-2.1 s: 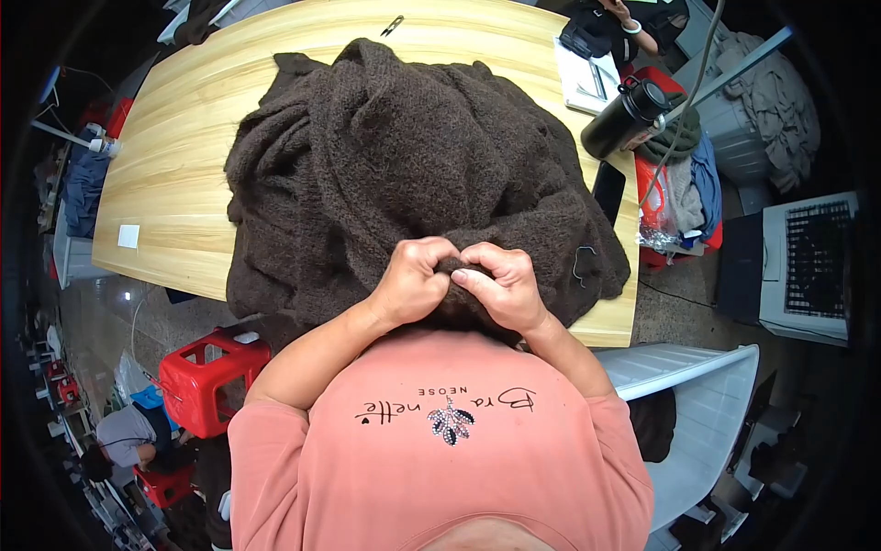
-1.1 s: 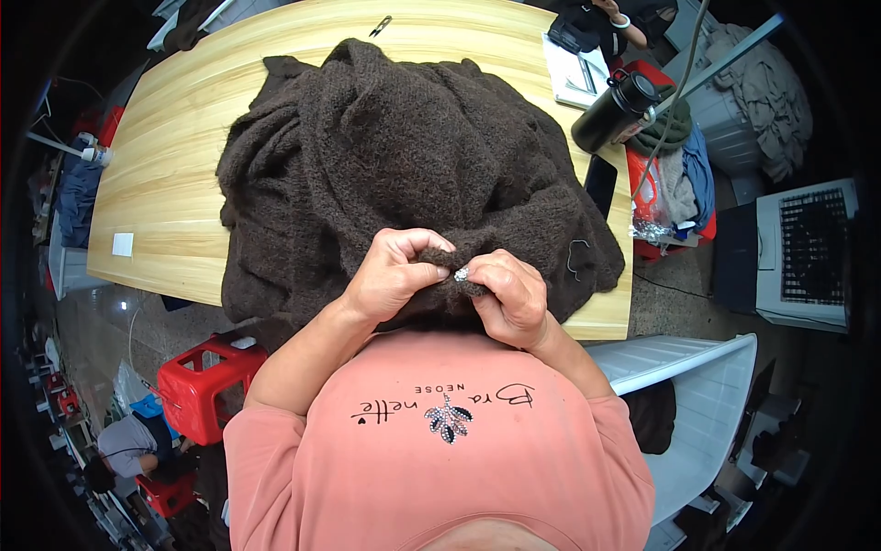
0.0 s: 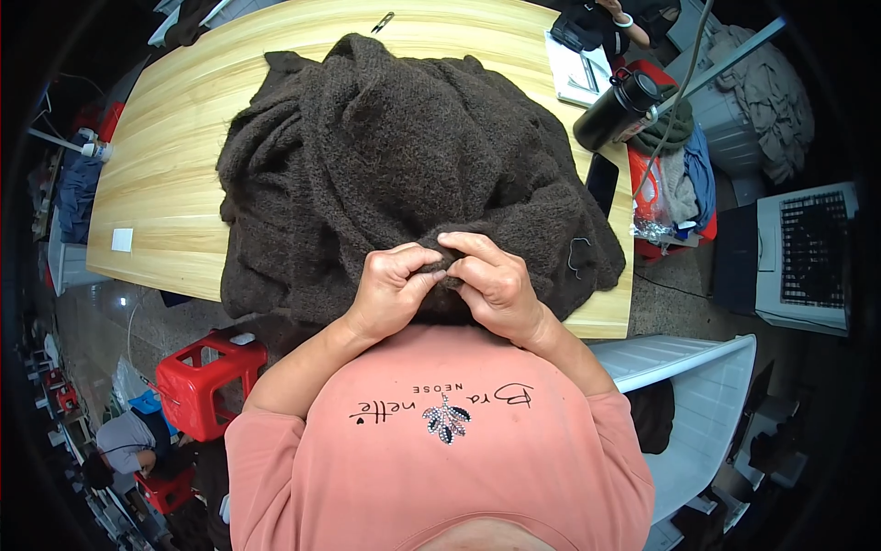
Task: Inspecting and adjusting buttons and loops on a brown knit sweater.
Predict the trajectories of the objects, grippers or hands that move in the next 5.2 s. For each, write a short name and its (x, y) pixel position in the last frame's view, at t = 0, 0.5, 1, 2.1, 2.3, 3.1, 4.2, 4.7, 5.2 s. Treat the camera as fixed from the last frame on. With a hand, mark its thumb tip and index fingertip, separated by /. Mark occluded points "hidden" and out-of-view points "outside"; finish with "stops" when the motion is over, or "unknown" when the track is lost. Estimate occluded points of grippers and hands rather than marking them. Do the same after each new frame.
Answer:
brown knit sweater: (416, 185) (412, 184) (413, 185) (418, 186) (418, 186) (425, 188) (461, 207) (495, 202) (530, 215)
left hand: (439, 274)/(444, 262) (426, 269)/(435, 262) (431, 260)/(430, 253) (450, 265)/(446, 263) (455, 270)/(456, 264) (456, 280)/(462, 275) (419, 199)/(439, 200) (415, 165)/(435, 160) (549, 242)/(550, 243)
right hand: (460, 277)/(458, 269) (457, 276)/(450, 267) (454, 256)/(446, 247) (473, 265)/(469, 259) (467, 269)/(466, 263) (465, 269)/(467, 267) (555, 289)/(548, 272) (588, 269)/(598, 260) (551, 330)/(542, 323)

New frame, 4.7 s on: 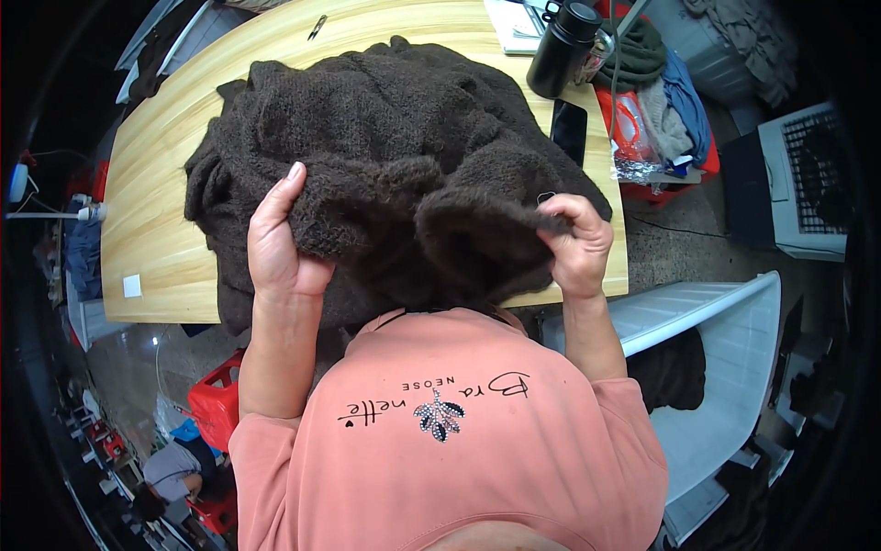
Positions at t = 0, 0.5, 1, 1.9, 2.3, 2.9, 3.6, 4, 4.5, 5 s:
brown knit sweater: (392, 179) (421, 183) (364, 198) (380, 191) (361, 189) (352, 188) (350, 185) (345, 183) (344, 186) (352, 184)
left hand: (301, 168)/(319, 157) (449, 206)/(452, 208) (399, 230)/(401, 242) (385, 272)/(392, 267) (395, 261)/(400, 265) (388, 264)/(393, 258) (375, 274)/(381, 270) (370, 275)/(379, 260) (379, 253)/(388, 247) (400, 256)/(398, 250)
right hand: (535, 225)/(543, 213) (488, 303)/(468, 297) (447, 300)/(433, 283) (408, 296)/(399, 289) (417, 289)/(406, 285) (411, 277)/(400, 268) (411, 279)/(401, 269) (409, 277)/(402, 271) (434, 252)/(426, 241) (420, 265)/(416, 242)

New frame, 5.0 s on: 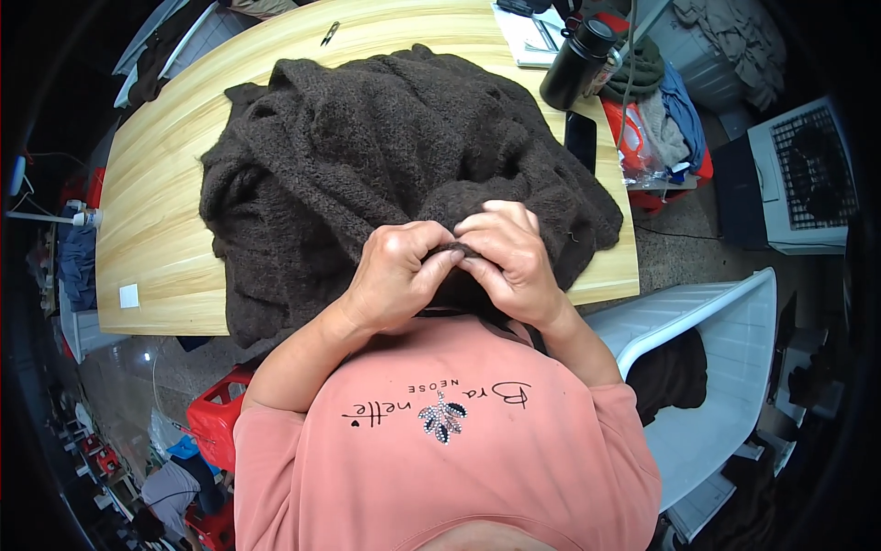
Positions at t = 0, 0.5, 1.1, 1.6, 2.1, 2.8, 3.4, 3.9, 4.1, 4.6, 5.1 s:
brown knit sweater: (402, 183) (402, 182) (423, 185) (416, 187) (409, 187) (403, 181) stops
left hand: (452, 256)/(449, 251) (443, 263)/(451, 256) (423, 188)/(436, 186) (443, 212)/(451, 205) (485, 269)/(476, 280) (454, 266)/(462, 261) (457, 258)/(457, 246) (443, 257)/(451, 247) (442, 255)/(451, 245) (437, 239)/(443, 235) (438, 262)/(443, 254)
right hand: (469, 266)/(467, 243) (474, 265)/(467, 259) (490, 280)/(511, 251) (520, 294)/(513, 274) (493, 289)/(491, 285) (480, 279)/(481, 275) (481, 267)/(473, 257) (473, 261)/(460, 245) (475, 262)/(468, 251) (474, 253)/(467, 243) (461, 264)/(464, 257)

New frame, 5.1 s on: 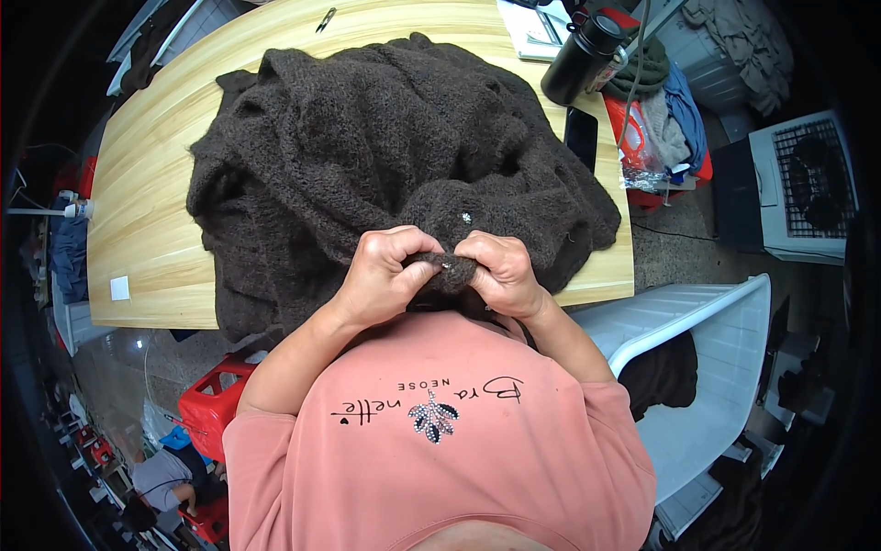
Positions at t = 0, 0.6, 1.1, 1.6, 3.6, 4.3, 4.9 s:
brown knit sweater: (398, 175) (397, 175) (397, 174) (396, 176) (397, 174) (459, 184) (465, 180)
left hand: (431, 264)/(436, 256) (440, 265)/(447, 264) (440, 251)/(447, 252) (437, 253)/(449, 248) (433, 255)/(439, 245) (408, 248)/(418, 245) (400, 247)/(406, 246)
right hand: (454, 267)/(458, 260) (461, 259)/(453, 248) (464, 266)/(456, 259) (459, 271)/(448, 263) (470, 287)/(455, 249) (430, 261)/(433, 254) (429, 258)/(430, 257)

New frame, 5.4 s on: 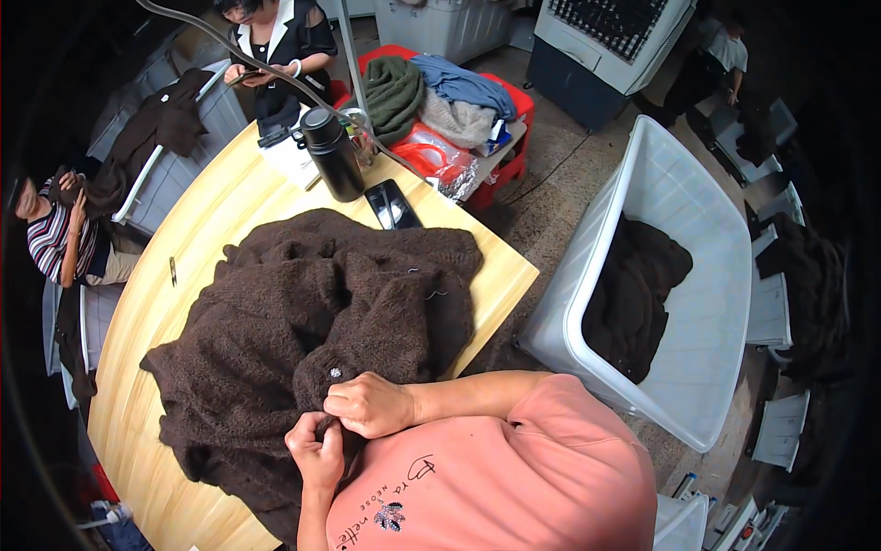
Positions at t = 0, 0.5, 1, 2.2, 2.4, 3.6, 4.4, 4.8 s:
brown knit sweater: (300, 347) (312, 345) (311, 347) (296, 372) (296, 373) (294, 358) stops
left hand: (327, 424)/(327, 423) (319, 423)/(318, 424) (322, 425)/(320, 425) (306, 395)/(311, 399) (298, 400)/(301, 400) (328, 413)/(330, 414) (332, 416)/(330, 405) (328, 413)/(329, 405)
right hand: (341, 416)/(341, 411) (339, 418)/(341, 413) (340, 418)/(340, 413) (414, 422)/(388, 394) (411, 392)/(394, 379) (357, 423)/(350, 419) (348, 401)/(334, 401) (353, 401)/(346, 399)

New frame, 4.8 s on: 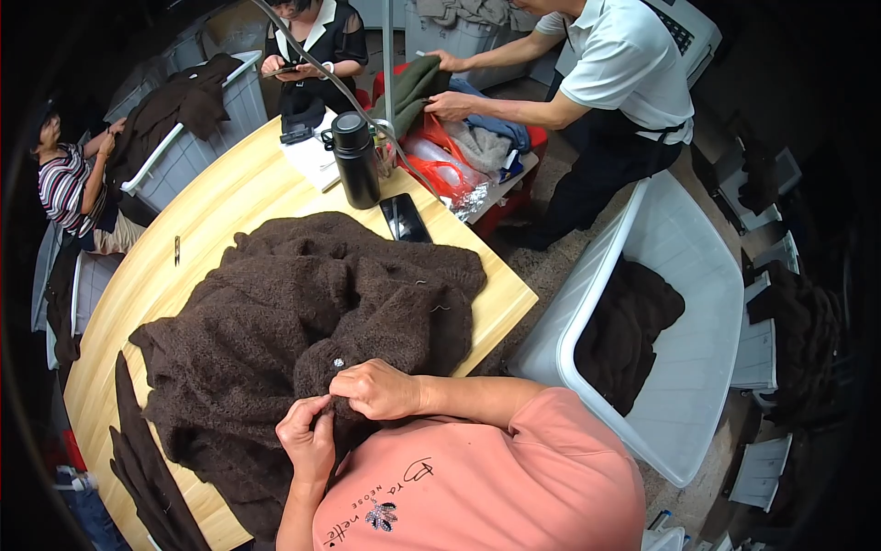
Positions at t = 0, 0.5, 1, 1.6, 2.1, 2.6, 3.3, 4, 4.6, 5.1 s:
brown knit sweater: (299, 347) (298, 348) (301, 347) (306, 350) (252, 378) (254, 395) (253, 393) (278, 385) (286, 378) (289, 368)
left hand: (325, 408)/(328, 400) (323, 406)/(327, 403) (321, 409)/(325, 404) (316, 414)/(321, 407) (332, 418)/(328, 405) (454, 482)/(446, 462) (319, 407)/(307, 394) (248, 446)/(232, 427) (318, 372)/(318, 363) (340, 387)/(340, 382)
right hand: (351, 399)/(344, 396) (355, 404)/(355, 400) (351, 403)/(351, 400) (340, 402)/(341, 399) (374, 366)/(354, 352) (402, 347)/(379, 340) (414, 342)/(405, 337) (390, 341)/(367, 329) (399, 335)/(378, 322) (351, 377)/(348, 373)

